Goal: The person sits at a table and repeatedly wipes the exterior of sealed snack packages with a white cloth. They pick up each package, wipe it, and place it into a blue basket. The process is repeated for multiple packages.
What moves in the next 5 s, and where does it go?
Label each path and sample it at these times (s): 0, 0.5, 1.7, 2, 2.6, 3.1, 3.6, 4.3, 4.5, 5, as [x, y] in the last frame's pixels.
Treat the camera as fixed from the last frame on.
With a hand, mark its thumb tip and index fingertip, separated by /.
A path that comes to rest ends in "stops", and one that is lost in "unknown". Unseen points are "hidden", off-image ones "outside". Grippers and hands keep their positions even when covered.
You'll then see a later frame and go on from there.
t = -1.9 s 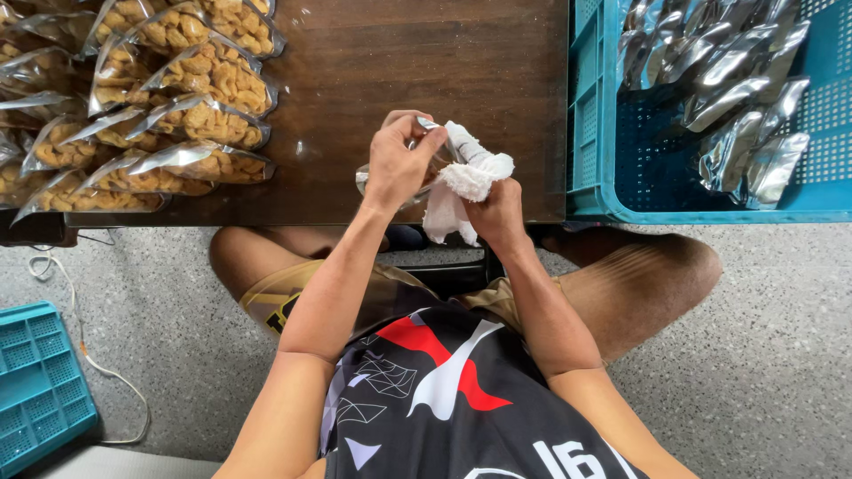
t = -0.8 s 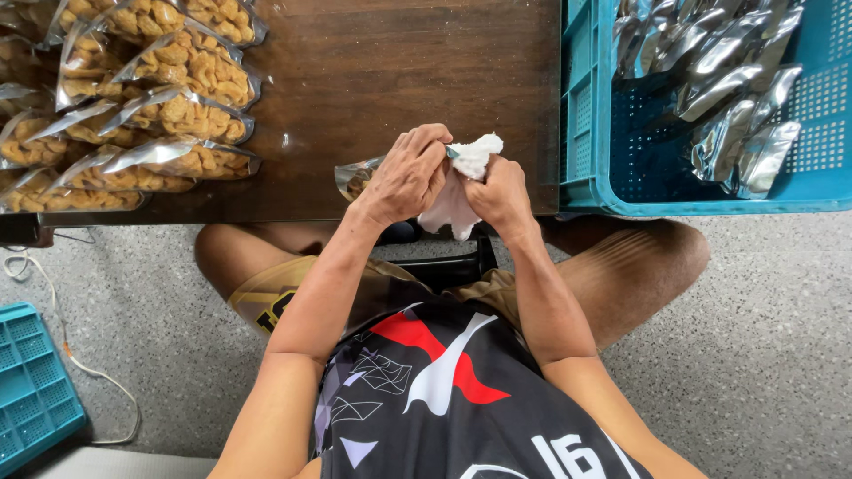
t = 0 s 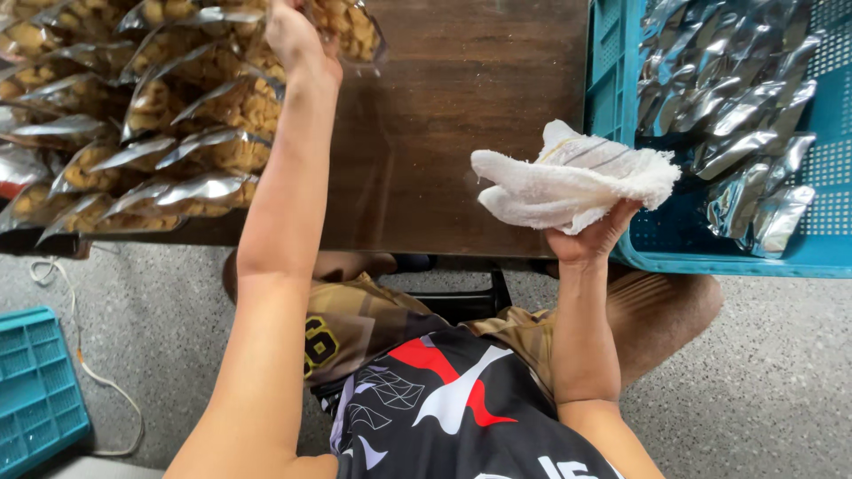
white cloth: [572, 180] [625, 214] [787, 254] [696, 208] [511, 167] [537, 183] [470, 231] [491, 182] [489, 203] [493, 197]
clear and silver snack pouch: [343, 29] outside outside stops
clear and silver snack pouch: hidden hidden outside [846, 176] [521, 206] [539, 186] [473, 186] [486, 207] [471, 189] [460, 179]
left hand: outside outside [721, 168]/[722, 161] [665, 194]/[663, 186] [495, 202]/[499, 188] [502, 212]/[499, 212] [474, 183]/[458, 143] [472, 213]/[463, 180] [470, 195]/[448, 160] [468, 159]/[458, 170]
right hand: [645, 202]/[598, 151] [681, 214]/[647, 171] [781, 245]/[794, 221] [628, 210]/[652, 178] [460, 194]/[473, 165] [465, 202]/[486, 161] [476, 228]/[465, 208] [474, 199]/[478, 180] [491, 196]/[488, 184] [493, 199]/[486, 181]

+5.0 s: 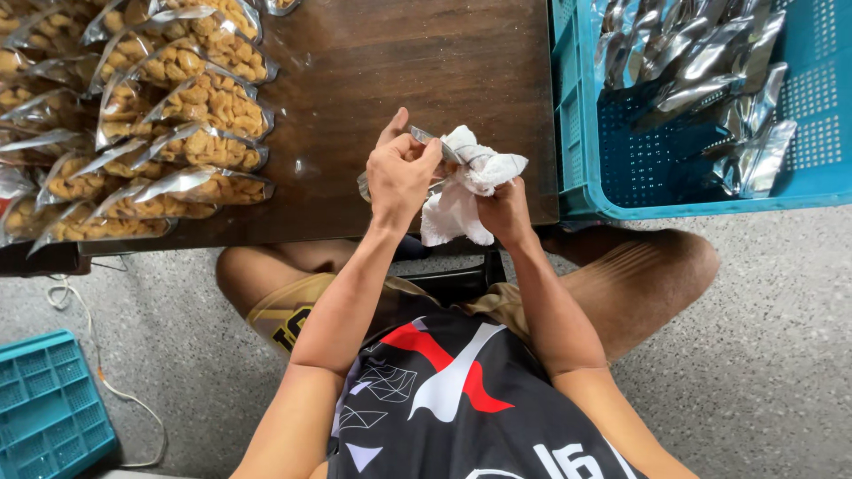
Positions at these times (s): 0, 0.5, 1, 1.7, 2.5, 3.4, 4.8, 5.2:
white cloth: [469, 180] [468, 183] [461, 191] [466, 177] [655, 189] [663, 165] [487, 185] [500, 164]
clear and silver snack pouch: [415, 162] [406, 175] [399, 181] [325, 120] [298, 2] stops
clear and silver snack pouch: hidden hidden hidden hidden hidden [731, 116] [453, 160] [458, 165]
left hand: [437, 144]/[429, 156] [460, 160]/[444, 160] [453, 168]/[438, 167] [282, 90]/[292, 100] outside [630, 116]/[607, 111] [462, 185]/[440, 131] [461, 185]/[433, 153]
right hand: [470, 182]/[460, 165] [465, 182]/[465, 169] [463, 180]/[466, 177] [486, 174]/[479, 160] [662, 192]/[660, 176] [594, 173]/[619, 146] [471, 197]/[466, 174] [482, 176]/[476, 161]

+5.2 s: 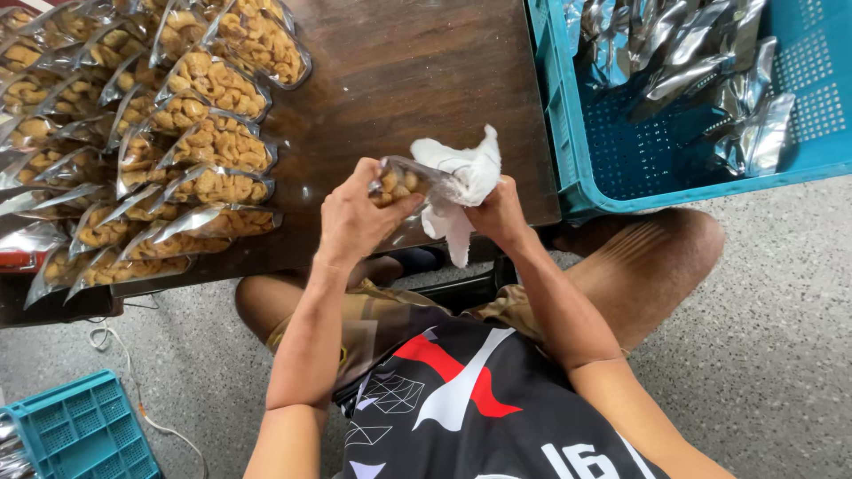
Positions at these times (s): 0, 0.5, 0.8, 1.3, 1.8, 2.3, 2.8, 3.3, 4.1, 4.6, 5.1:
white cloth: [462, 180] [459, 197] [458, 192] [455, 199] [453, 198] [439, 197] [527, 157] [691, 171] [665, 149] [499, 157] [492, 183]
clear and silver snack pouch: [406, 186] [410, 180] [403, 179] [392, 193] [385, 199] [372, 182] [270, 102] [295, 88] stops
clear and silver snack pouch: hidden hidden hidden hidden hidden hidden hidden hidden [651, 72] [470, 149] [447, 168]
left hand: [423, 204]/[394, 177] [421, 176]/[389, 157] [419, 163]/[409, 168] [438, 179]/[421, 178] [426, 189]/[422, 186] [356, 172]/[354, 166] [222, 98]/[226, 92] [582, 89]/[594, 78] [634, 73]/[605, 74] [474, 172]/[462, 179] [453, 188]/[445, 189]
right hand: [447, 193]/[438, 180] [457, 189]/[451, 179] [454, 195]/[447, 180] [447, 198]/[446, 186] [445, 193]/[448, 190] [439, 194]/[437, 185] [557, 145]/[527, 123] [744, 178]/[716, 150] [619, 166]/[631, 140] [501, 153]/[477, 143] [449, 195]/[455, 163]

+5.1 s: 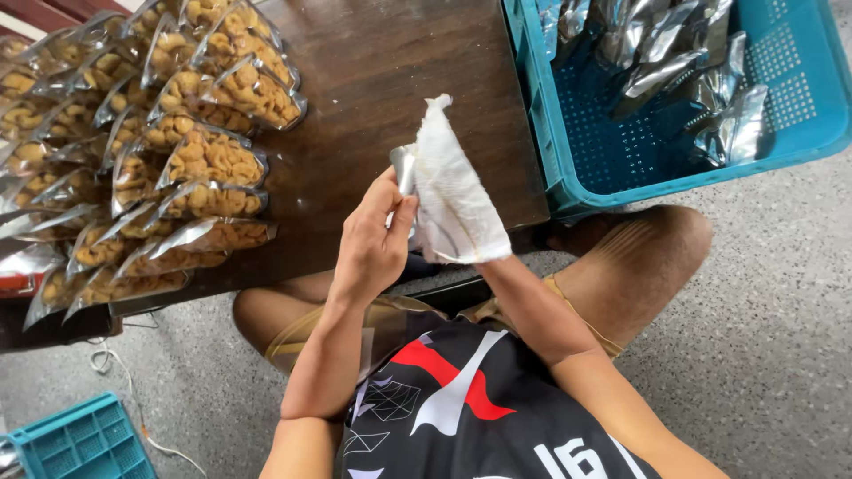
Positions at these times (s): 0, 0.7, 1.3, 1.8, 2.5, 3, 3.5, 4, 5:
white cloth: [453, 193] [432, 237] [450, 199] [450, 185] [460, 199] [440, 211] [441, 209] [456, 207] [449, 209]
clear and silver snack pouch: [406, 180] [395, 206] [370, 219] [358, 224] [365, 204] [340, 230] [339, 233] [350, 232] [348, 225]
left hand: [410, 199]/[403, 201] [405, 189]/[386, 163] [408, 216]/[374, 193] [426, 217]/[384, 194] [411, 167]/[397, 162] [406, 173]/[407, 177] [413, 174]/[409, 183] [413, 182]/[410, 171] [406, 180]/[402, 179]
right hand: [412, 206]/[417, 174] [421, 236]/[410, 210] [432, 208]/[422, 187] [430, 202]/[416, 180] [458, 189]/[452, 179] [433, 202]/[429, 185] [435, 198]/[430, 183] [444, 183]/[446, 176] [443, 183]/[450, 175]

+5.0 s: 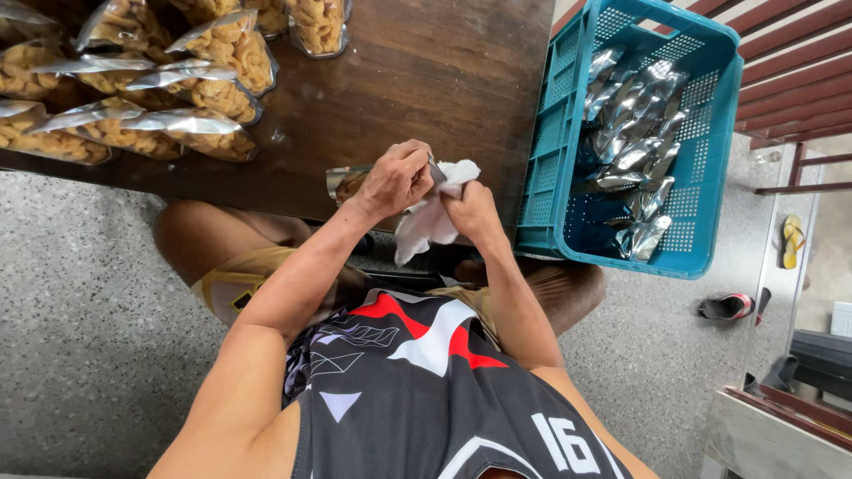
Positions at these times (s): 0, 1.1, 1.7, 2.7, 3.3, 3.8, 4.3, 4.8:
white cloth: [434, 210] [505, 177] [660, 243] [639, 193] [541, 173] [508, 182] [504, 198] [533, 202]
clear and silver snack pouch: [379, 182] [375, 34] stops
clear and silver snack pouch: hidden hidden [653, 196] [667, 171] [505, 156] [467, 157] [463, 160] [473, 189]
left hand: [425, 167]/[422, 165] [356, 101]/[345, 97] [625, 218]/[630, 215] [693, 206]/[689, 197] [524, 155]/[530, 146] [463, 141]/[452, 151] [481, 166]/[463, 115] [472, 210]/[468, 164]
right hand: [442, 185]/[446, 181] [537, 178]/[523, 145] [690, 241]/[681, 227] [622, 167]/[630, 147] [491, 170]/[497, 139] [471, 194]/[484, 160] [486, 206]/[485, 185] [500, 200]/[510, 181]

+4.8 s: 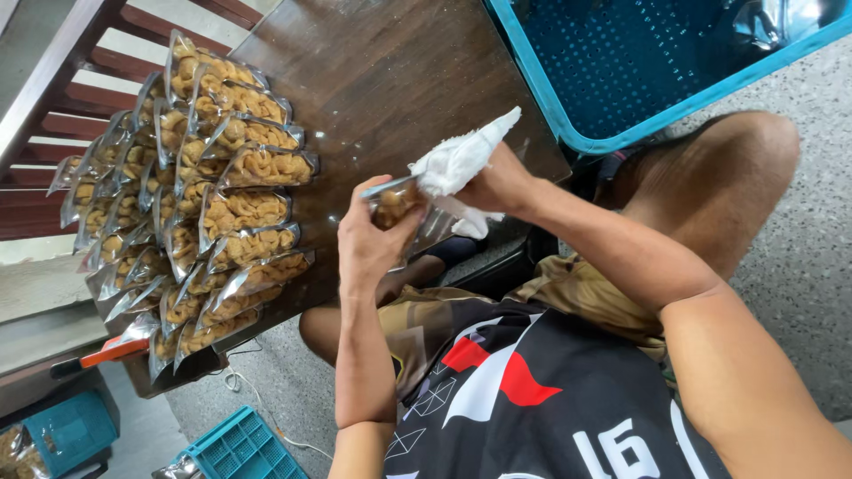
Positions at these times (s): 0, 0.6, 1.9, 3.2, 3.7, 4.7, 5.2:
white cloth: [459, 162] [455, 163] [458, 147] [420, 150] [453, 150] [460, 152] [623, 70]
clear and silver snack pouch: [397, 204] [398, 185] [399, 167] [380, 191] [397, 182] [271, 199] [235, 187]
left hand: [424, 210]/[392, 177] [393, 178]/[361, 159] [387, 146]/[384, 152] [383, 156]/[384, 154] [384, 161]/[387, 161] [231, 210]/[239, 209] [291, 187]/[285, 173]
right hand: [425, 192]/[410, 176] [445, 170]/[426, 154] [435, 155]/[432, 140] [419, 175]/[395, 153] [431, 177]/[411, 156] [448, 176]/[436, 159] [630, 30]/[628, 11]

